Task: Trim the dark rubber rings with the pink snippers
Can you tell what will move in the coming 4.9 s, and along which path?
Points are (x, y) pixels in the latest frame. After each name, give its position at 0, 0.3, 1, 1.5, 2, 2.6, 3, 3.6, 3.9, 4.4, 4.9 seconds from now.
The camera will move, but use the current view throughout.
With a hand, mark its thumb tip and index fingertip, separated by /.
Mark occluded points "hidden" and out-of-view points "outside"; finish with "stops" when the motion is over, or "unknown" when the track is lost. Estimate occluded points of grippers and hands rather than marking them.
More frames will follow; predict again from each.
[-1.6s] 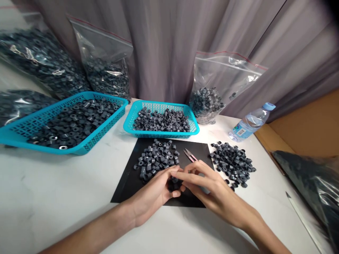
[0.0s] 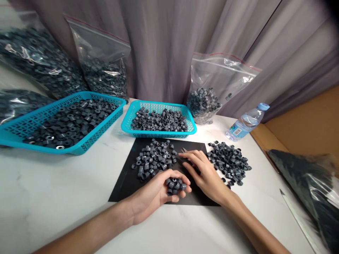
handful of dark rubber rings: (175, 186) (173, 188) (174, 184) (173, 182) (175, 184) (168, 177) hidden hidden hidden hidden hidden
left hand: (180, 173)/(188, 183) (182, 179)/(183, 188) (180, 169)/(186, 180) (177, 169)/(184, 177) (179, 171)/(186, 176) (178, 165)/(177, 174) (176, 160)/(170, 177) (184, 165)/(182, 179) stops
right hand: (187, 164)/(179, 156) (177, 162)/(173, 159) (187, 182)/(174, 179) (187, 175)/(183, 176) (185, 178)/(179, 179) (174, 213)/(177, 209) (190, 169)/(189, 176) (189, 168)/(187, 177) (189, 168)/(188, 175) (189, 169)/(187, 175) (191, 167)/(188, 173)

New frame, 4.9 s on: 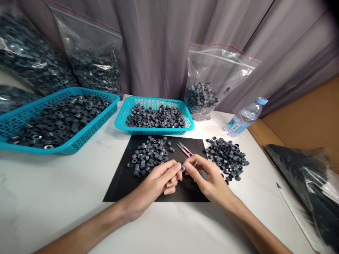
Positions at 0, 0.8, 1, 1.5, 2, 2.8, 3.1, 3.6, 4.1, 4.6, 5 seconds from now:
pink snippers: (186, 150) (196, 152) (195, 156) (193, 160) (189, 161) (186, 160) (186, 160) (184, 160) (188, 160) (194, 161) (197, 163)
dark rubber ring: (183, 169) (182, 163) (179, 161) (182, 164) (181, 168) (174, 154) (175, 154) (177, 157) (177, 158) (179, 162) (181, 164)
left hand: (182, 163)/(179, 178) (179, 160)/(185, 173) (177, 159)/(180, 172) (179, 160)/(178, 175) (180, 161)/(183, 176) (171, 154)/(178, 163) (171, 154)/(170, 170) (174, 157)/(169, 173) (174, 156)/(177, 168) (175, 162)/(180, 167) (174, 164)/(180, 170)
right hand: (187, 165)/(185, 171) (201, 154)/(195, 153) (191, 161)/(188, 157) (187, 164)/(186, 167) (185, 165)/(183, 169) (194, 169)/(187, 150) (194, 168)/(188, 150) (192, 169)/(188, 150) (196, 167)/(192, 150) (190, 165)/(184, 159) (185, 168)/(185, 164)

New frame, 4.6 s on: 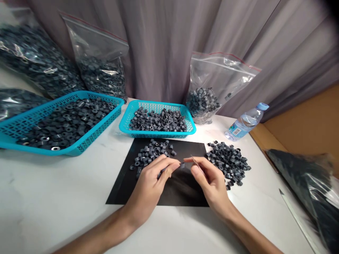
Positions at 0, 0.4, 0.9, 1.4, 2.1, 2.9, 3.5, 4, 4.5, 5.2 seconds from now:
pink snippers: (197, 164) (200, 167) (200, 163) (197, 162) (194, 181) (194, 166) (200, 171) (198, 176) (203, 164) (199, 164)
handful of dark rubber rings: hidden hidden hidden (171, 180) (171, 184) (169, 179) (175, 181) (175, 185) (178, 189) (178, 191)
left hand: (178, 165)/(183, 171) (177, 167)/(183, 173) (177, 162)/(182, 172) (178, 165)/(183, 172) (179, 169)/(179, 180) (177, 165)/(177, 177) (184, 168)/(185, 180) (184, 169)/(183, 179) (187, 171)/(188, 187) (188, 172)/(188, 190)
right hand: (192, 168)/(186, 162) (188, 172)/(187, 167) (190, 167)/(190, 171) (191, 165)/(194, 176) (180, 183)/(182, 185) (184, 168)/(186, 169) (192, 174)/(192, 174) (185, 179)/(192, 179) (191, 173)/(194, 172) (189, 177)/(193, 175)

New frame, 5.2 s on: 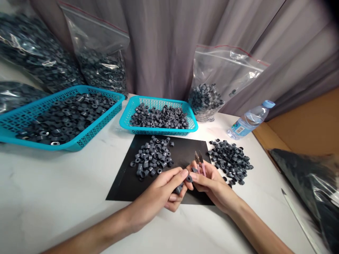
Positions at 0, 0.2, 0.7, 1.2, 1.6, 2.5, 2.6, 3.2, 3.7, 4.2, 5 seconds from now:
pink snippers: (201, 162) (201, 162) (202, 163) (203, 162) (201, 164) (201, 170) (202, 170) (204, 167) (196, 180) (194, 174) (197, 174)
handful of dark rubber rings: (179, 188) (178, 186) (177, 183) (175, 182) (174, 180) (175, 183) stops
left hand: (189, 169)/(189, 188) (187, 168)/(187, 184) (186, 168)/(187, 180) (184, 166)/(185, 177) (186, 167)/(181, 177) (185, 168)/(186, 175) (184, 168)/(185, 175) (185, 167)/(186, 176) (182, 169)/(185, 177) (181, 167)/(185, 175) (182, 167)/(186, 175)
right hand: (190, 175)/(194, 173) (192, 173)/(195, 171) (189, 175)/(195, 172) (191, 169)/(195, 170) (187, 172)/(194, 173) (186, 179)/(193, 176) (186, 177)/(193, 176) (194, 169)/(193, 173) (184, 178)/(183, 181) (183, 174)/(185, 180) (185, 174)/(185, 181)

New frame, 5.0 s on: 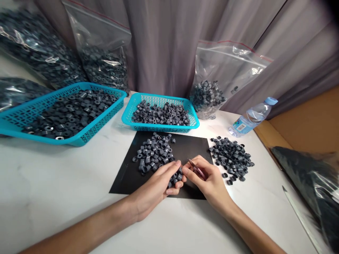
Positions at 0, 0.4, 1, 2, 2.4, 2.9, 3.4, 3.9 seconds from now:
pink snippers: (197, 169) (196, 167) (196, 165) (195, 158) (195, 158) (193, 157) (192, 156) (190, 155)
handful of dark rubber rings: (175, 178) (176, 179) (176, 178) (175, 174) (173, 174) (170, 173) (168, 174) hidden
dark rubber ring: (173, 140) (173, 140) (173, 140) (173, 140) (173, 140) (173, 140) (177, 150) (183, 164)
left hand: (182, 162)/(187, 170) (183, 162)/(187, 171) (184, 163)/(187, 171) (182, 160)/(187, 168) (180, 159)/(189, 165) (179, 161)/(185, 167) (176, 165)/(178, 167) (182, 156)/(179, 168)
right hand: (186, 169)/(185, 175) (185, 170)/(185, 175) (185, 168)/(186, 173) (195, 160)/(192, 153) (195, 159)/(191, 154) (190, 156)/(186, 152) (175, 146)/(172, 144) (187, 168)/(186, 160)

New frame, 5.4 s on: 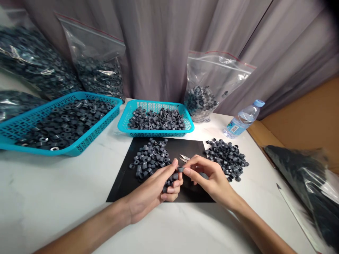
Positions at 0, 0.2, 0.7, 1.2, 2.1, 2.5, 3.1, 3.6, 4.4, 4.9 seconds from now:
pink snippers: (186, 159) (186, 159) (186, 159) (186, 159) (186, 159) (186, 159) (186, 159) (186, 159) (199, 157) (188, 162)
handful of dark rubber rings: (171, 181) (170, 178) (171, 183) (170, 182) (172, 181) (172, 179) (173, 180) (168, 173) (165, 166) (164, 165)
dark rubber ring: (181, 169) (176, 178) hidden hidden hidden hidden hidden hidden hidden hidden
dark rubber ring: hidden hidden hidden hidden (176, 180) (179, 178) (186, 172) (186, 170) (180, 162) (178, 160)
left hand: (179, 160)/(180, 178) (175, 158)/(178, 171) (178, 168)/(179, 172) (177, 170)/(180, 175) (177, 167)/(179, 170) (180, 165)/(183, 174) (184, 164)/(182, 177) (187, 167)/(184, 177) (180, 160)/(178, 164) (177, 161)/(175, 159)
right hand: (186, 170)/(184, 173) (182, 177)/(181, 183) (175, 180)/(177, 189) (182, 182)/(173, 172) (181, 184)/(177, 181) (185, 181)/(182, 178) (191, 171)/(187, 168) (191, 166)/(184, 163) (202, 158)/(197, 160) (195, 171)/(188, 156)

